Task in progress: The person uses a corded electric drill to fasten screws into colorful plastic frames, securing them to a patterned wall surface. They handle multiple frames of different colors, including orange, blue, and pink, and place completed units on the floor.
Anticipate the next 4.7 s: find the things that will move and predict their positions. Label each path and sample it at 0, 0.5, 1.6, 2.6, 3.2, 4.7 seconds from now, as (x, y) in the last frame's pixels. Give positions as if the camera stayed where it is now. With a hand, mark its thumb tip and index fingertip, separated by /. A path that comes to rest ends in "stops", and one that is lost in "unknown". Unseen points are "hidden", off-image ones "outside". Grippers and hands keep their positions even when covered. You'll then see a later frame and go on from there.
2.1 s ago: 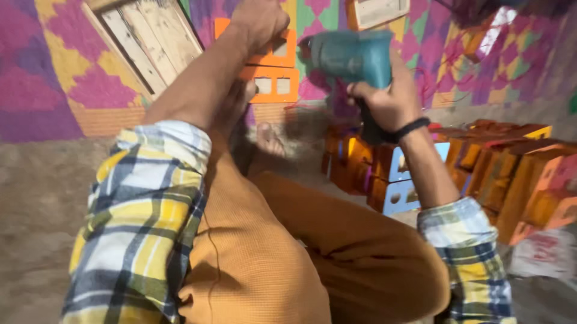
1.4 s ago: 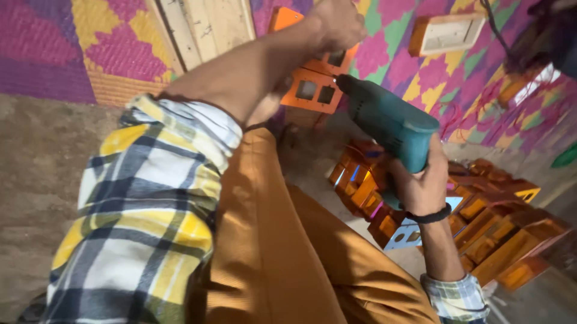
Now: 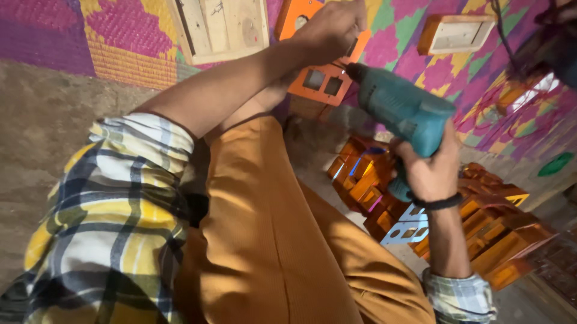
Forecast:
teal electric drill: (404, 108) (415, 103) (413, 104) (385, 129) (385, 125) (389, 132)
orange-faced wooden switch box: (323, 29) (329, 23) (334, 15) (329, 19) stops
orange-faced wooden switch box: (315, 80) (315, 80) (317, 67) (311, 67) (308, 60) (318, 67)
left hand: (351, 25)/(354, 25) (342, 56)/(342, 57) (343, 66)/(353, 53) (342, 60)/(342, 54) (364, 42)/(354, 39) (329, 88)/(333, 87)
right hand: (404, 143)/(423, 107) (413, 139)/(427, 109) (406, 140)/(424, 112) (390, 168)/(397, 136) (388, 165)/(394, 134) (394, 167)/(404, 131)

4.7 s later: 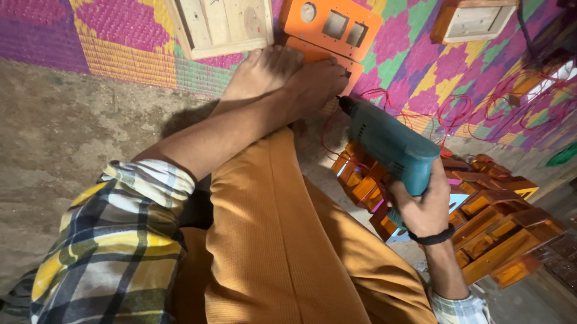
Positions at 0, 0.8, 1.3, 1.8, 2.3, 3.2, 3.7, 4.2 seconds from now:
teal electric drill: (394, 144) (413, 154) (365, 169) (342, 152) (334, 145) (347, 132) (373, 121) (392, 117)
orange-faced wooden switch box: (322, 67) (325, 63) (326, 66) (330, 78) (324, 75) (328, 75) (338, 71) (329, 66)
left hand: (333, 89)/(337, 88) (328, 89)/(333, 86) (339, 79)/(339, 76) (282, 82)/(297, 76) (286, 79)/(293, 77) (299, 64)/(304, 62) (301, 69)/(304, 67) (305, 78)/(303, 75)
right hand: (398, 180)/(410, 144) (410, 193)/(430, 158) (354, 208)/(375, 184) (330, 189)/(347, 171) (328, 175)/(352, 150) (338, 160)/(349, 121) (361, 155)/(372, 131) (385, 159)/(399, 134)

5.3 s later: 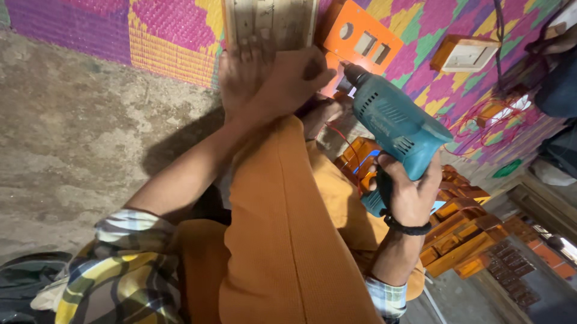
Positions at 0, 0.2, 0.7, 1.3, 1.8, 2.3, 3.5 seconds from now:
teal electric drill: (399, 120) (399, 119) (400, 115) (408, 107) (408, 115) (404, 110) (410, 108)
left hand: (329, 76)/(320, 72) (329, 69)/(329, 57) (337, 60)/(343, 53) (340, 51)/(337, 49) (340, 13)/(330, 20) (332, 52)/(339, 33) (340, 37)/(339, 31)
right hand: (388, 158)/(404, 136) (387, 155)/(403, 136) (387, 155)/(403, 135) (402, 151)/(413, 132) (395, 155)/(411, 134) (390, 150)/(408, 129) (398, 149)/(416, 127)

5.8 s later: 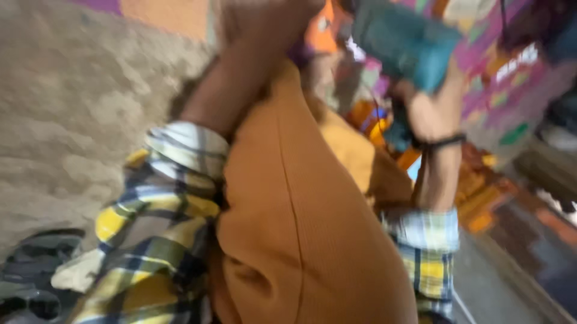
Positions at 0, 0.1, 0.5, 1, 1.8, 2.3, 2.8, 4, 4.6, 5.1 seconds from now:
teal electric drill: (406, 43) (423, 50) (443, 53) (444, 42) (434, 40) (448, 17) (469, 87) (462, 126) (471, 110) (457, 115)
orange-faced wooden switch box: hidden outside (351, 18) (356, 21) (352, 23) (354, 12) hidden outside hidden hidden
orange-faced wooden switch box: (341, 40) (341, 40) (341, 40) (341, 40) (341, 40) (341, 40) (341, 40) (341, 40) (386, 77) (504, 13)
right hand: (408, 82)/(427, 48) (417, 98)/(427, 71) (437, 97)/(455, 66) (442, 87)/(453, 58) (434, 85)/(447, 51) (445, 59)/(446, 27) (464, 118)/(477, 95) (451, 149)/(469, 130) (460, 130)/(473, 117) (452, 131)/(463, 120)

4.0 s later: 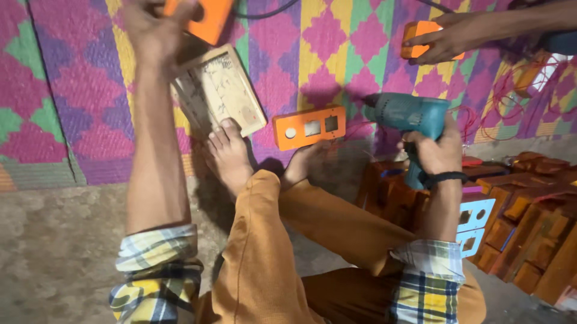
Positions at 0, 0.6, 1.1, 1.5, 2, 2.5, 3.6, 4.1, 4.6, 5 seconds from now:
teal electric drill: (410, 113) (411, 98) (409, 106) (400, 104) (368, 128) (364, 216) (378, 162) (399, 124) (378, 94) (378, 90)
orange-faced wooden switch box: (198, 14) outside outside outside hidden hidden hidden hidden hidden hidden
orange-faced wooden switch box: (310, 128) (312, 110) (319, 47) outside hidden hidden hidden hidden hidden hidden
light blue-faced wooden switch box: (464, 216) (464, 216) (464, 216) (464, 216) (464, 216) (449, 170) (310, 75) (304, 79) (299, 84) (299, 85)
light blue-faced wooden switch box: (462, 245) (462, 245) (462, 245) (462, 245) (462, 245) (454, 212) (310, 114) (300, 110) (291, 113) (291, 113)
left hand: (193, 7)/(186, 9) (290, 124)/(298, 84) (298, 81)/(290, 44) outside outside (423, 207)/(438, 168) (301, 108)/(305, 88) (305, 101)/(305, 91) (326, 87)/(326, 75) (325, 86)/(324, 76)
right hand: (412, 135)/(421, 113) (410, 117)/(420, 101) (411, 121)/(420, 107) (398, 126)/(408, 108) (366, 154)/(377, 133) (358, 237)/(373, 209) (372, 184)/(393, 160) (392, 160)/(406, 126) (381, 128)/(388, 94) (380, 120)/(385, 87)

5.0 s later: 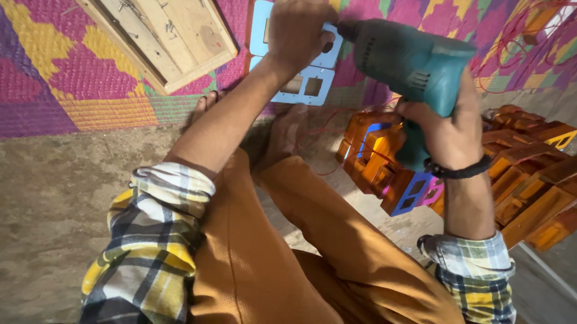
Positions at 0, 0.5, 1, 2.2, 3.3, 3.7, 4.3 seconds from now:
teal electric drill: (415, 61) (426, 66) (386, 98) (394, 107) (391, 97) (382, 75) (381, 121)
light blue-faced wooden switch box: (291, 83) (291, 83) (291, 83) (291, 83) (291, 83) (291, 83) (285, 67)
left hand: (330, 38)/(331, 23) (331, 25)/(326, 27) (320, 27)/(321, 26) (313, 50)/(313, 49) (332, 47)/(332, 42) (310, 48)/(313, 44) (306, 53)/(309, 47)
right hand: (410, 105)/(427, 58) (424, 113)/(440, 67) (389, 144)/(401, 102) (398, 149)/(407, 109) (396, 143)/(407, 104) (392, 119)/(398, 82) (393, 165)/(393, 127)

